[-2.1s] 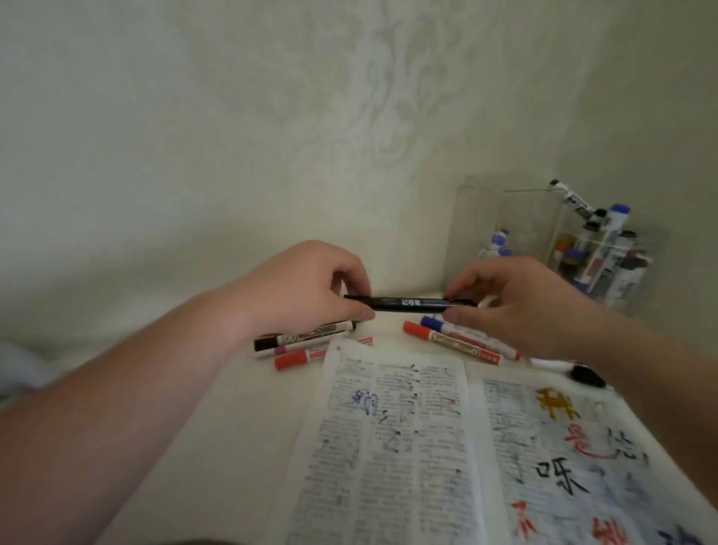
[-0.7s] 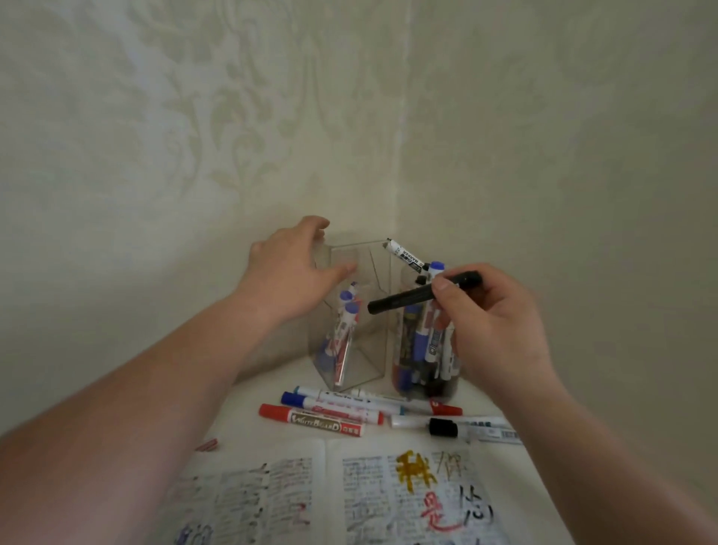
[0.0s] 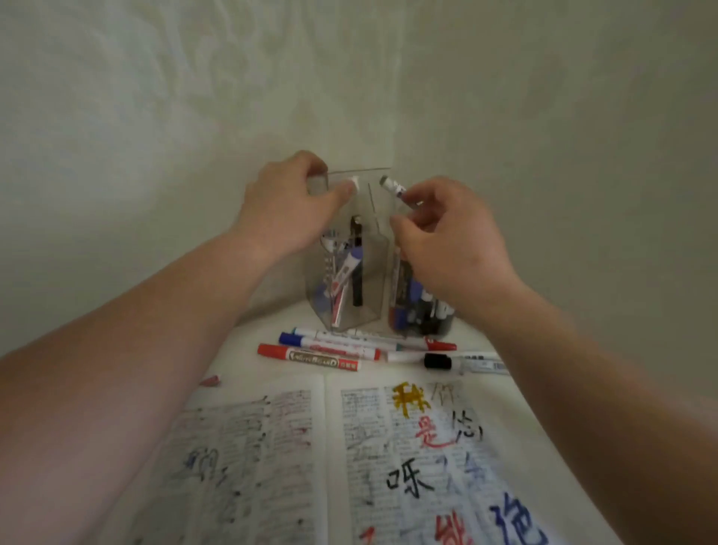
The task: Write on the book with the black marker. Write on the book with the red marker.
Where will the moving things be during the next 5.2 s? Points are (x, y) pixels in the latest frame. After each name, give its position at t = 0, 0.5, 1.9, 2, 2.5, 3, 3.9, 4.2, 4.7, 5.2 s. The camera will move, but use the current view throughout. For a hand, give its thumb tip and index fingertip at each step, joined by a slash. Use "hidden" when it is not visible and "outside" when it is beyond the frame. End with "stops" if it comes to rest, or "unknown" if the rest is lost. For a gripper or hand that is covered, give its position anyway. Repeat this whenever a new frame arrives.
red whiteboard marker with gold label: (310, 357) (310, 357) (354, 347) (361, 343) (386, 325) (448, 318) (500, 384) (641, 521) outside outside
red marker cap: (271, 352) hidden hidden hidden (330, 376) (340, 387) (345, 366) (351, 384) (347, 394) (342, 380)
clear plastic box lid: (355, 242) (360, 260) stops
left hand: (351, 177)/(326, 164) (342, 323)/(346, 321) (338, 358)/(343, 357) (340, 364)/(336, 372) (356, 394)/(368, 355) (356, 411)/(368, 353) (342, 386)/(364, 365) (352, 407)/(371, 392) (359, 417)/(370, 401) (350, 402)/(364, 387)
right hand: (395, 209)/(398, 193) (411, 351)/(405, 343) (374, 346)/(374, 343) (370, 348)/(372, 342) (376, 343)/(378, 346) (436, 303)/(444, 321) (456, 423)/(466, 409) outside outside outside

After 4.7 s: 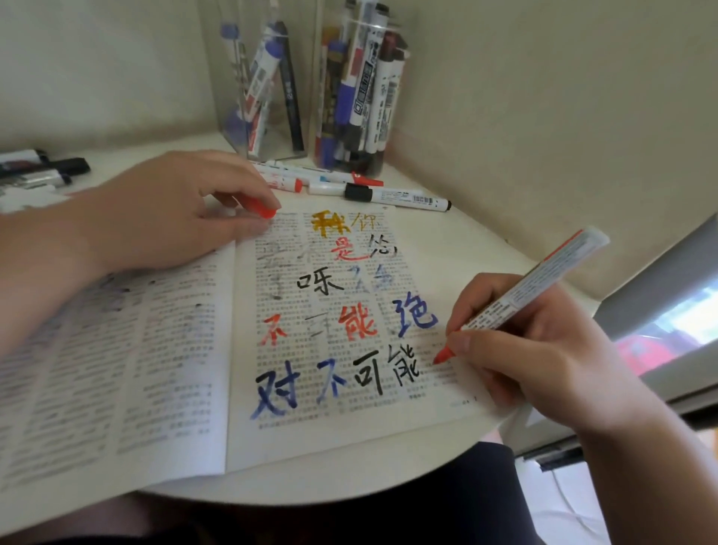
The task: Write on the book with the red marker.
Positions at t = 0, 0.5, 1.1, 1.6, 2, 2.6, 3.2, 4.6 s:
red whiteboard marker with gold label: (523, 294) (508, 298) (535, 282) (390, 172) (371, 212) (426, 168) (230, 289) (296, 156)
red marker cap: (259, 208) (254, 197) hidden hidden hidden (104, 342) hidden hidden
open book: (231, 343) (231, 343) (231, 343) (231, 343) (243, 288) (255, 329) (224, 351) (226, 273)
left hand: (268, 221)/(282, 208) (261, 211)/(276, 197) (248, 175)/(274, 189) (370, 442)/(363, 378) (399, 438)/(348, 374) (240, 358)/(109, 357) unknown
right hand: (453, 345)/(455, 342) (439, 348)/(445, 354) (451, 266)/(442, 249) (361, 174)/(354, 170) (340, 203)/(332, 182) (411, 154)/(403, 139) (162, 350)/(154, 245) (253, 191)/(255, 186)

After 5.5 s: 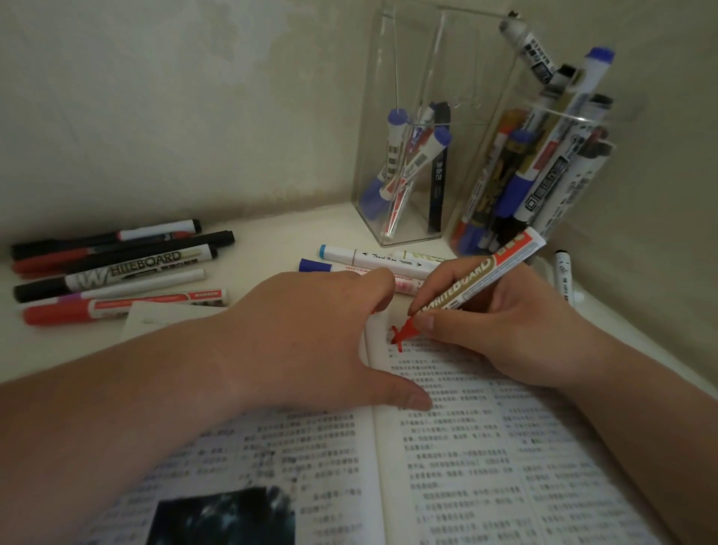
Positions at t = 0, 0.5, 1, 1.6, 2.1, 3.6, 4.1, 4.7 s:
red whiteboard marker with gold label: (473, 282) (478, 276) (546, 250) (495, 265) (466, 286) (557, 100) (542, 122) hidden
red marker cap: hidden hidden (404, 286) (437, 332) (432, 348) (523, 50) (506, 89) hidden
clear plastic box lid: (449, 126) (449, 126) (449, 126) (449, 126) (449, 126) (462, 100) (444, 87) (453, 76)
left hand: (449, 405)/(395, 317) (448, 406)/(394, 314) (425, 298)/(427, 297) (466, 350)/(430, 353) (462, 367)/(421, 363) (445, 186)/(463, 139) (423, 161)/(482, 83) (410, 154)/(473, 97)
right hand: (413, 314)/(414, 314) (421, 322)/(427, 323) (499, 272)/(489, 263) (455, 303)/(465, 292) (417, 331)/(412, 315) (593, 84)/(612, 90) (580, 95)/(613, 107) (498, 69)/(506, 49)

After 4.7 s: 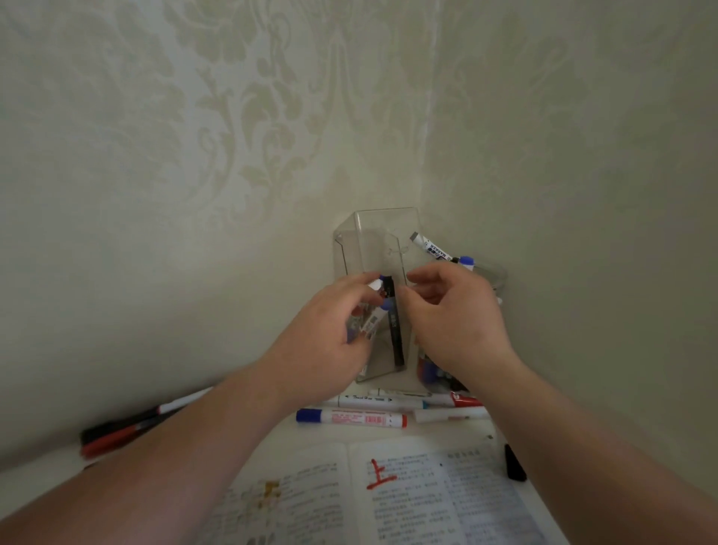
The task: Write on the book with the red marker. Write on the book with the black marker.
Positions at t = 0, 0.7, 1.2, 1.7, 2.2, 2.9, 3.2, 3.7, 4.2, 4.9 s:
white marker with black ends: (513, 457) (513, 457) (518, 446) (418, 424) (387, 413) (389, 422) (432, 383) (438, 417) stops
black marker cap: (515, 463) (515, 463) (520, 464) (433, 474) (335, 432) (330, 454) (328, 464) (350, 467) hidden hidden
clear plastic box lid: (379, 287) (377, 289) (385, 304) stops
left hand: (361, 335)/(390, 302) (381, 331)/(384, 265) (365, 385)/(374, 381) (391, 474)/(381, 441) (355, 433)/(375, 419) (376, 438)/(384, 443) (373, 456)/(379, 426) (401, 525)/(385, 458) (412, 537)/(390, 450) (406, 531)/(386, 451)
right hand: (403, 283)/(405, 272) (447, 379)/(452, 387) (487, 414)/(501, 404) (409, 443)/(421, 404) (360, 424)/(360, 418) (367, 425)/(375, 426) (409, 377)/(423, 380) (414, 439)/(419, 442) (415, 440)/(422, 446) (422, 448)/(436, 452)

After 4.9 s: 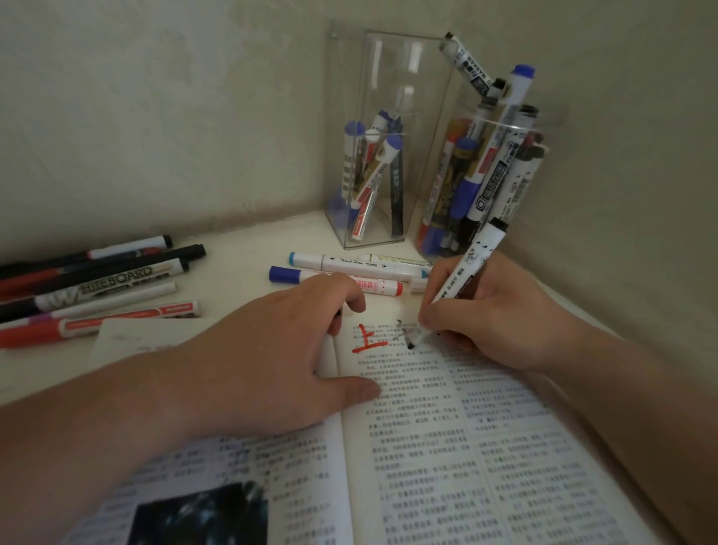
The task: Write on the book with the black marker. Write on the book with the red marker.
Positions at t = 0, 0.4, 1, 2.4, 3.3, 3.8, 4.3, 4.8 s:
white marker with black ends: (462, 275) (469, 274) (473, 265) (474, 272) (428, 262) (155, 215) (99, 251) (99, 251)
black marker cap: hidden hidden (335, 304) (351, 304) (349, 304) (252, 264) (180, 235) (180, 235)
left hand: (400, 393)/(383, 309) (387, 370)/(374, 313) (339, 315)/(368, 296) (386, 318)/(382, 295) (378, 299)/(371, 298) unknown
right hand: (420, 315)/(437, 319) (421, 309)/(435, 315) (423, 297)/(440, 303) (443, 282)/(417, 280) (395, 273)/(384, 278) (171, 214)/(160, 219) (253, 225)/(248, 215) (373, 289)/(361, 280)

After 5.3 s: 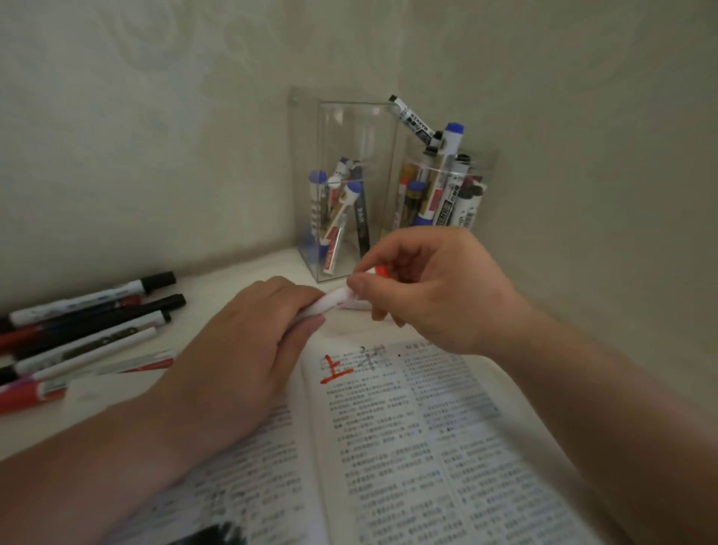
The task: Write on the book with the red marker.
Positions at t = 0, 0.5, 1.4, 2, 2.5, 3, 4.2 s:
white marker with red label and red end: (340, 296) (364, 287) (423, 293) (426, 292) (425, 301) (432, 289) (367, 307)
blue marker cap: hidden hidden (294, 334) (290, 337) (291, 338) (290, 330) (337, 386)
left hand: (324, 314)/(333, 303) (338, 319)/(365, 293) (306, 344)/(321, 292) (324, 359)/(327, 330) (327, 368)/(327, 332) (298, 339)/(327, 296) (347, 370)/(353, 300)
right hand: (351, 283)/(357, 284) (346, 295)/(341, 293) (375, 329)/(377, 327) (374, 330)/(383, 333) (366, 344)/(376, 345) (369, 327)/(378, 326) (321, 346)/(326, 348)

